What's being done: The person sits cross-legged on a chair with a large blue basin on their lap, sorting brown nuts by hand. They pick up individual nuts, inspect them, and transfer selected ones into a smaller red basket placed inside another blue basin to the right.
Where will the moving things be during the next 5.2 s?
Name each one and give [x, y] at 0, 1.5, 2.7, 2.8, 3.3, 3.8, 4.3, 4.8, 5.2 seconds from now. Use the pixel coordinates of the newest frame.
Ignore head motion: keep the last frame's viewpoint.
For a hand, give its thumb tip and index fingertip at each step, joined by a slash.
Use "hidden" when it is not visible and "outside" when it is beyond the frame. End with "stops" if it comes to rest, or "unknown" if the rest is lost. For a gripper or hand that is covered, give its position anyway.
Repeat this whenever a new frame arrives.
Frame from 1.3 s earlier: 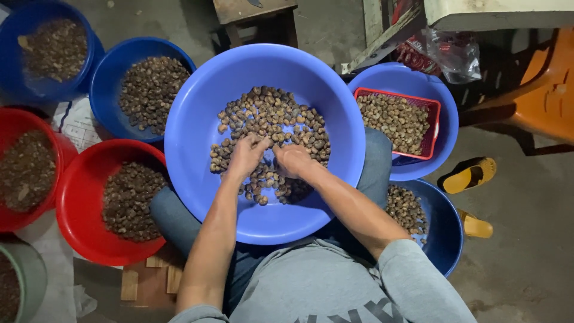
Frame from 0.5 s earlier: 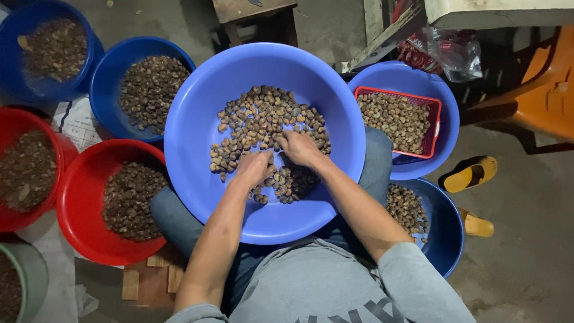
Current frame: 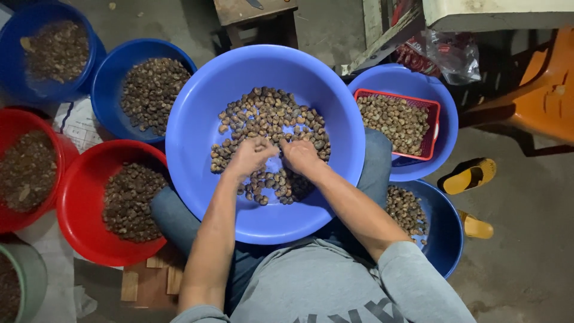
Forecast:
left hand: [278, 148]/[271, 153] [263, 146]/[262, 140] [254, 132]/[258, 135] [250, 126]/[253, 134] [257, 143]/[253, 138] [263, 148]/[263, 145] [275, 150]/[271, 142] [261, 126]/[259, 127] [262, 138]/[272, 136]
right hand: [286, 156]/[288, 146] [278, 144]/[287, 141] [272, 140]/[273, 139] [274, 129]/[271, 131] [276, 146]/[271, 140] [272, 129]/[274, 135] [277, 115]/[278, 123] [268, 122]/[272, 136] [266, 125]/[258, 138]

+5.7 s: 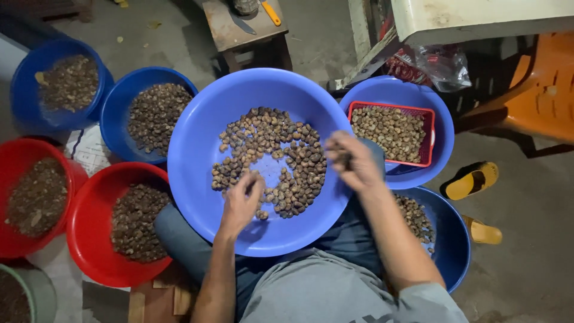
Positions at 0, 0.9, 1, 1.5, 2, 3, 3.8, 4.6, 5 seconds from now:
large periwinkle-blue basin: [262, 162] [261, 153] [261, 147] [264, 149] [259, 150] [266, 173] stops
left hand: [259, 184]/[262, 181] [303, 241]/[298, 225] [304, 235]/[297, 221] [306, 226]/[297, 220] [310, 224]/[307, 214] [262, 167]/[255, 150] [248, 172]/[247, 172] [251, 159]/[258, 164] [261, 177]/[257, 174]
right hand: [339, 135]/[338, 136] [429, 217]/[425, 215] [433, 207]/[428, 204] [404, 173]/[417, 168] [343, 156]/[352, 138] [261, 159]/[258, 139] [278, 172]/[273, 166] [282, 165]/[281, 164] [272, 152]/[269, 147]

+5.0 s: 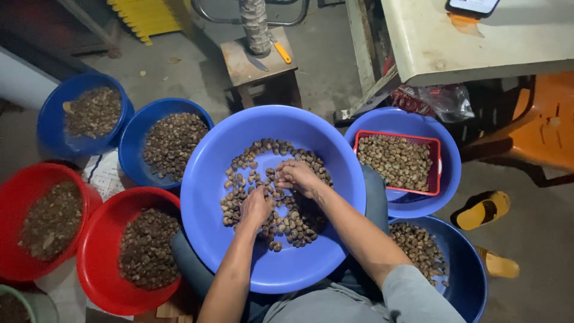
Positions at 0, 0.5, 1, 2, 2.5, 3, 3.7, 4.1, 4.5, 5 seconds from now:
left hand: [269, 197]/[265, 194] [270, 199]/[264, 193] [272, 196]/[267, 190] [264, 184]/[268, 191] [266, 190]/[265, 186] [274, 186]/[271, 190] [282, 198]/[280, 196] [277, 200]/[275, 197] [274, 206]/[273, 193] [273, 197]/[270, 197]
right hand: [281, 173]/[278, 168] [276, 187]/[279, 184] [281, 200]/[274, 188] [283, 192]/[280, 183] [292, 174]/[295, 173] [280, 187]/[288, 180] [287, 183]/[292, 178] [293, 187]/[289, 183] [280, 185]/[284, 188] [281, 180]/[290, 188]

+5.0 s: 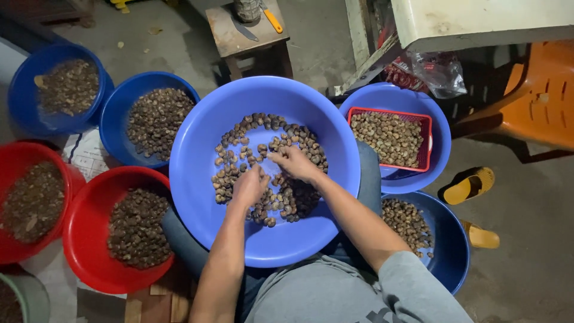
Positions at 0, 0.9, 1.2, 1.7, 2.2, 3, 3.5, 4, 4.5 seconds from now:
handful of brown nuts: hidden hidden hidden hidden hidden [265, 171] [265, 170] [270, 174] [306, 157]
left hand: [264, 177]/[260, 176] [263, 169]/[263, 175] [274, 187]/[272, 181] [270, 192]/[267, 186] [268, 183]/[264, 183] [276, 166]/[272, 164] [274, 160]/[271, 160] [262, 155]/[264, 157] [275, 170]/[277, 168]
right hand: [271, 159]/[282, 166] [270, 155]/[276, 164] [274, 143]/[278, 157] [285, 182]/[278, 170] [276, 178]/[282, 174] [262, 153]/[256, 163] [267, 148]/[258, 159] [265, 149]/[262, 164] [311, 135]/[304, 148]

